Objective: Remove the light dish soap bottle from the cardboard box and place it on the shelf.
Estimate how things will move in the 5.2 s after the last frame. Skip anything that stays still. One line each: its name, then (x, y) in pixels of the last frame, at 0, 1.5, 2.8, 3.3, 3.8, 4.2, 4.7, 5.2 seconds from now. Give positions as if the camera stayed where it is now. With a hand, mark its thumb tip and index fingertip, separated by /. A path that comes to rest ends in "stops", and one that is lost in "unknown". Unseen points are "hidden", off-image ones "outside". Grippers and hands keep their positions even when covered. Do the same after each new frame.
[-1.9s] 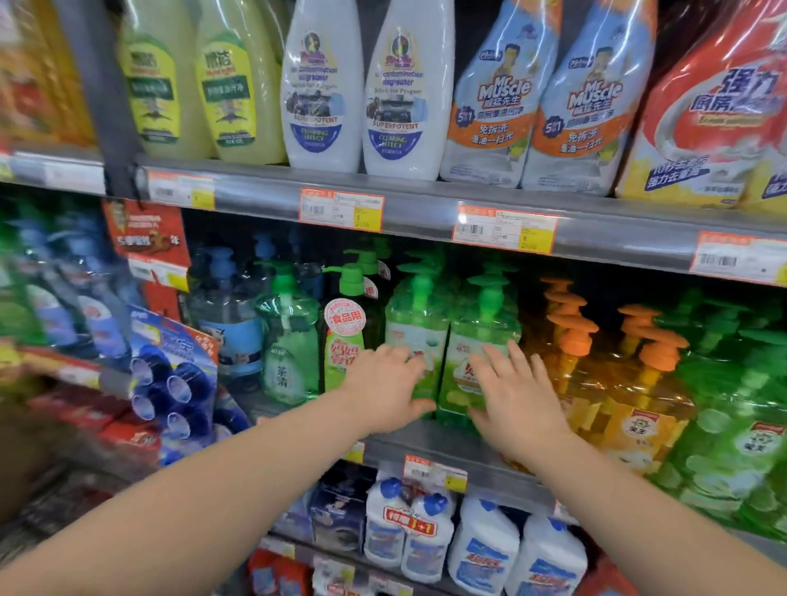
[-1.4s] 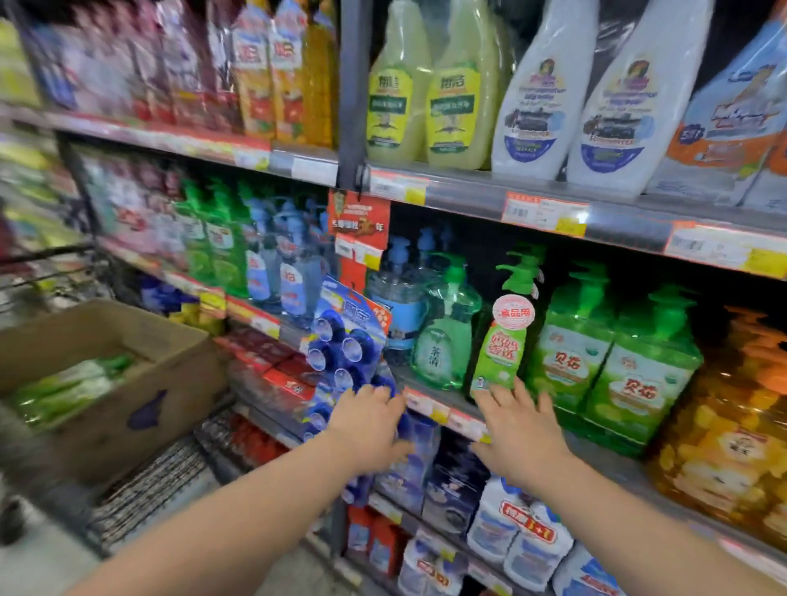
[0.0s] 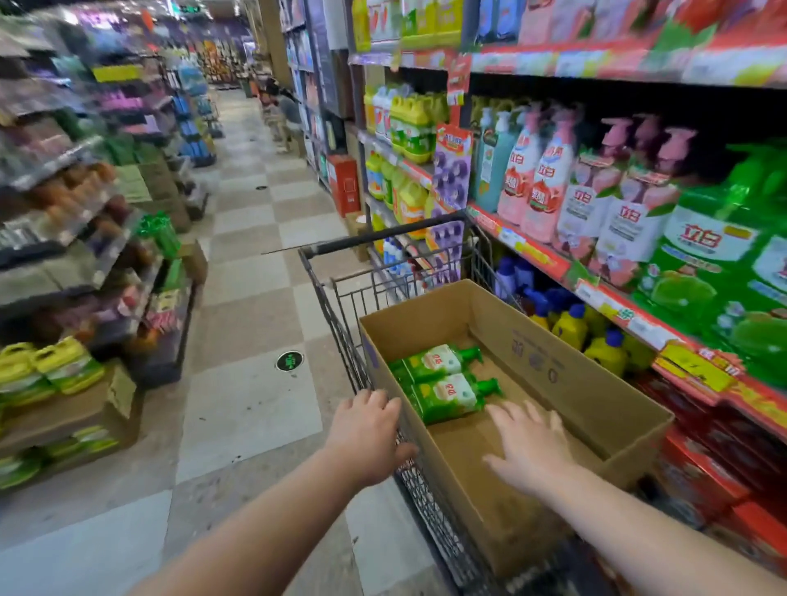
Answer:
light green dish soap pump bottle: (448, 394) (449, 391) (517, 368) outside hidden hidden hidden hidden
left hand: (419, 440)/(402, 398) (438, 395)/(445, 378) (514, 384)/(523, 381) outside unknown
right hand: (479, 448)/(486, 395) (454, 401)/(467, 420) (528, 367)/(548, 377) outside unknown

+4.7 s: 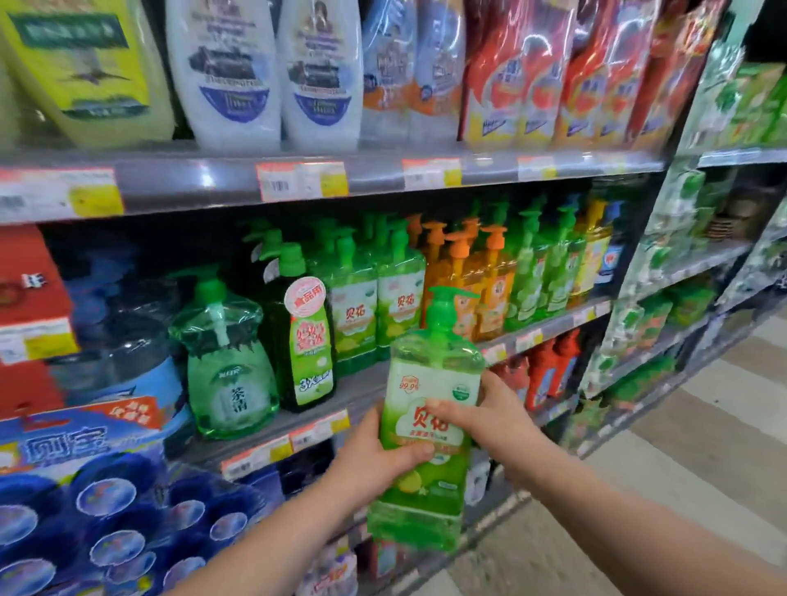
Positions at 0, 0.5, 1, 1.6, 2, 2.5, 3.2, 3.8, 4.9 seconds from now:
light green dish soap pump bottle: (429, 430) (399, 312) (371, 312) (364, 318) (361, 318) (362, 316) (363, 309) stops
left hand: (430, 451)/(406, 413) (356, 311)/(317, 285) (319, 305)/(286, 239) (314, 305)/(287, 238) (309, 307)/(285, 240) (313, 304)/(289, 238) (316, 394)/(284, 345) unknown
right hand: (416, 410)/(439, 384) (391, 317)/(404, 277) (368, 322)/(376, 281) (368, 355)/(370, 310) (366, 353)/(369, 313) (366, 350)/(379, 322) (365, 396)/(345, 368) unknown

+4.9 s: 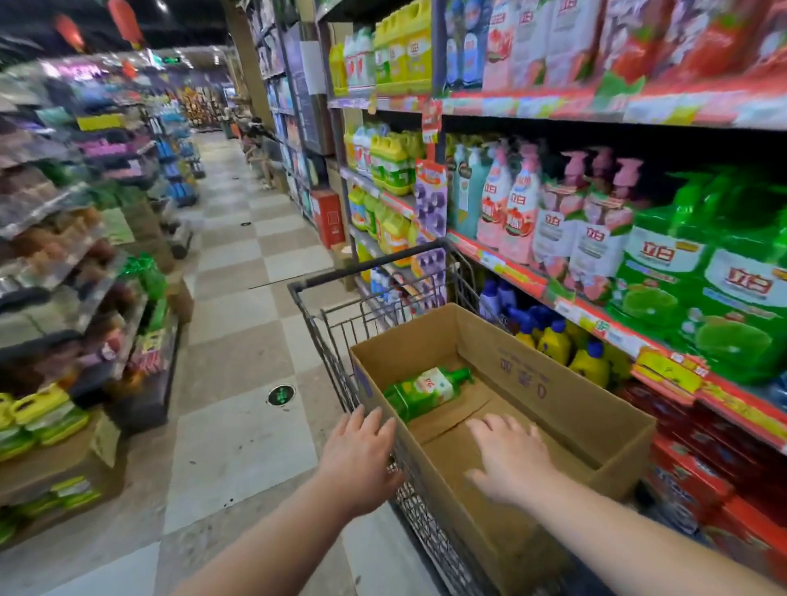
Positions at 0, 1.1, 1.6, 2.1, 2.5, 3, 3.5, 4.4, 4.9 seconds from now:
light green dish soap pump bottle: (422, 393) (422, 393) (431, 399) (427, 410) (447, 403) (534, 441) outside hidden hidden
left hand: (408, 466)/(398, 406) (420, 381)/(430, 357) (425, 393)/(423, 372) (419, 401)/(427, 390) (435, 391)/(437, 391) (506, 434)/(520, 417) outside unknown
right hand: (460, 466)/(466, 413) (447, 387)/(459, 378) (430, 387)/(440, 396) (431, 388)/(441, 400) (450, 377)/(462, 388) (538, 404)/(561, 421) outside unknown

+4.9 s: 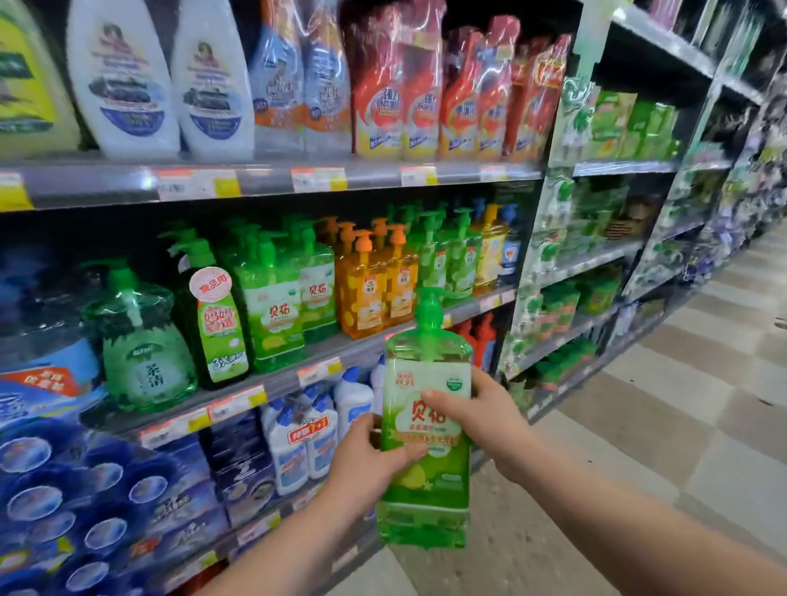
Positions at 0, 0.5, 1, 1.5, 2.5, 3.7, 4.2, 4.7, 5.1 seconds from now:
light green dish soap pump bottle: (427, 424) (373, 361) (344, 298) (326, 290) (328, 289) (322, 294) stops
left hand: (434, 452)/(403, 426) (374, 382)/(348, 364) (301, 281)/(281, 261) (280, 311)/(276, 273) (274, 306)/(276, 271) (283, 324)/(267, 269) (284, 325)/(266, 270) (270, 300)/(257, 278) (276, 275)/(243, 258)
right hand: (422, 394)/(432, 376) (373, 349)/(377, 329) (341, 301)/(352, 276) (327, 293)/(332, 266) (334, 274)/(340, 248) (325, 290)/(319, 243) (326, 289)/(321, 243) (323, 280)/(321, 243) (322, 275)/(321, 244)

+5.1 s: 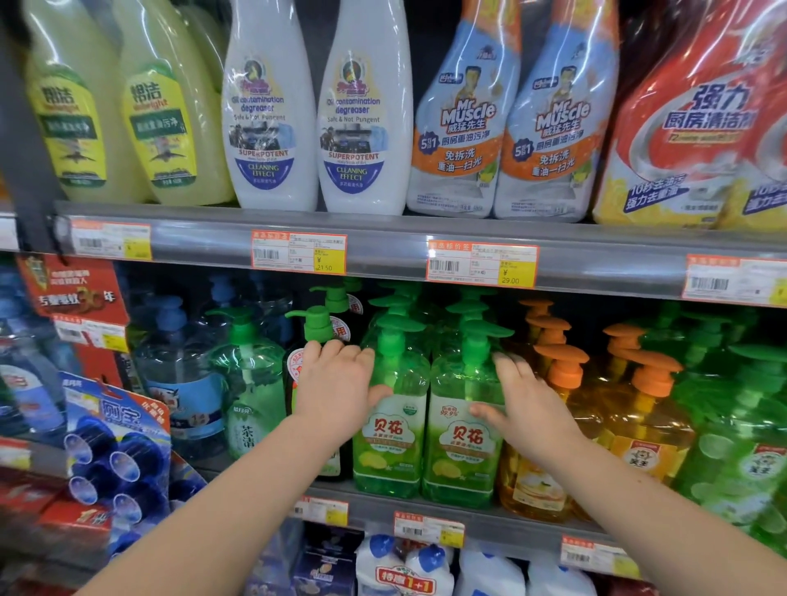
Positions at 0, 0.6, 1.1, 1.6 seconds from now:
left hand: (395, 377)/(370, 339) (386, 380)/(365, 330) (322, 385)/(286, 335) (314, 375)/(306, 328)
right hand: (463, 402)/(489, 347) (469, 404)/(489, 347) (414, 408)/(414, 356) (389, 393)/(412, 344)

